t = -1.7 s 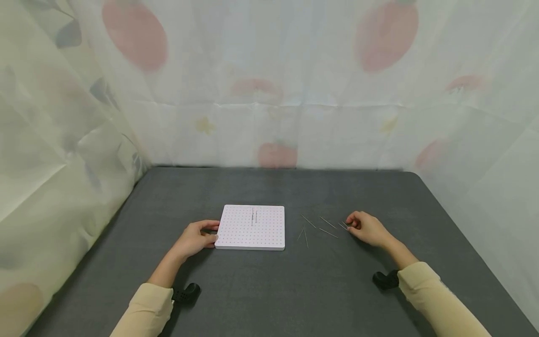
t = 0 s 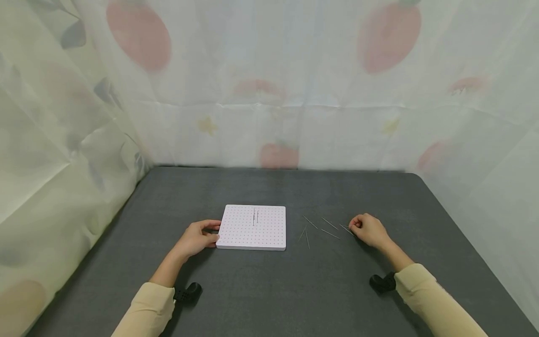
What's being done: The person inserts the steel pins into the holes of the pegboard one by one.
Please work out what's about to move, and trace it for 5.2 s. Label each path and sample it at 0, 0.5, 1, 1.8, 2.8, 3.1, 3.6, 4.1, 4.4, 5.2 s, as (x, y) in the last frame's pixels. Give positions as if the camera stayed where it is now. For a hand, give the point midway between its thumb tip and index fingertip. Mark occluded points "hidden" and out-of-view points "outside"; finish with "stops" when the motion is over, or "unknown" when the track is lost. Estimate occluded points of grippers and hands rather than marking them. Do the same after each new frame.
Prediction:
thin steel pin: hidden (351, 228) (344, 218) (321, 211) (288, 215) (279, 217) (268, 220) (260, 223) (258, 224) (256, 224)
right hand: (346, 229) (346, 227) (340, 215) (316, 208) (283, 212) (274, 214) (263, 217) (256, 221) (254, 222) (252, 224)

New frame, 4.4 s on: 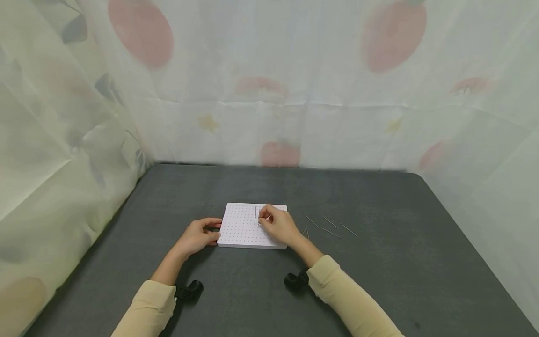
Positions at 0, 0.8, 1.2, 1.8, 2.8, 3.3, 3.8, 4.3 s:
right hand: (255, 220) (253, 222) (254, 222) (266, 220) (310, 212) (329, 214) (339, 223) (341, 228)

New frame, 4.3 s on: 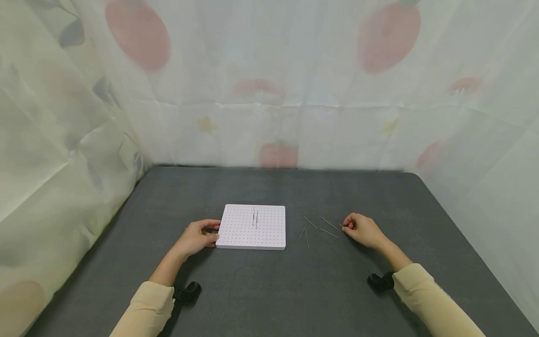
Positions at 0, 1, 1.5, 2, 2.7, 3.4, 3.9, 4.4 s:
thin steel pin: (345, 228) (344, 229) (344, 229) (338, 222) (318, 212) (296, 211) (281, 212) (271, 211)
right hand: (340, 229) (340, 230) (340, 229) (333, 220) (313, 209) (291, 209) (277, 208) (265, 206)

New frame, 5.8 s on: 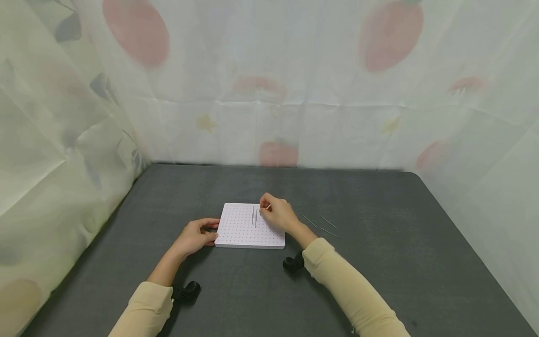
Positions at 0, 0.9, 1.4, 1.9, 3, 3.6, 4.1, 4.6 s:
right hand: (256, 209) (258, 206) (276, 204) (295, 205) (320, 219) stops

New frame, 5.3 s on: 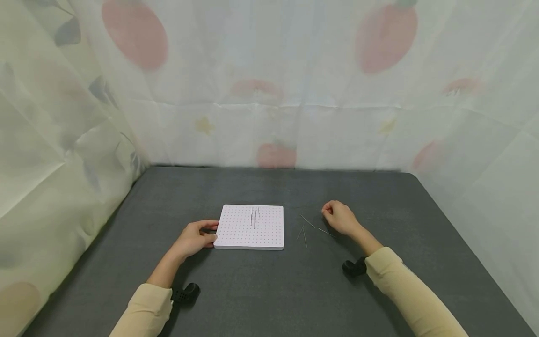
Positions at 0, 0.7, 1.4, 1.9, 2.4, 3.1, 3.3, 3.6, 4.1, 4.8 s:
thin steel pin: (323, 215) (308, 211) (293, 208) (279, 212) (271, 215) (264, 217) stops
right hand: (318, 214) (302, 208) (288, 205) (275, 207) (267, 210) (259, 214) (258, 215) (257, 216) (258, 217) (268, 213)

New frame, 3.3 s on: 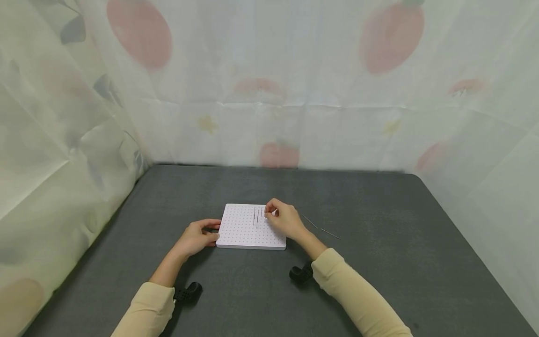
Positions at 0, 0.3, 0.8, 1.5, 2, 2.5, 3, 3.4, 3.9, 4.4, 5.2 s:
right hand: (261, 214) (260, 215) (260, 216) (270, 213) (285, 213) (300, 213) (309, 217) (316, 225) (323, 233) stops

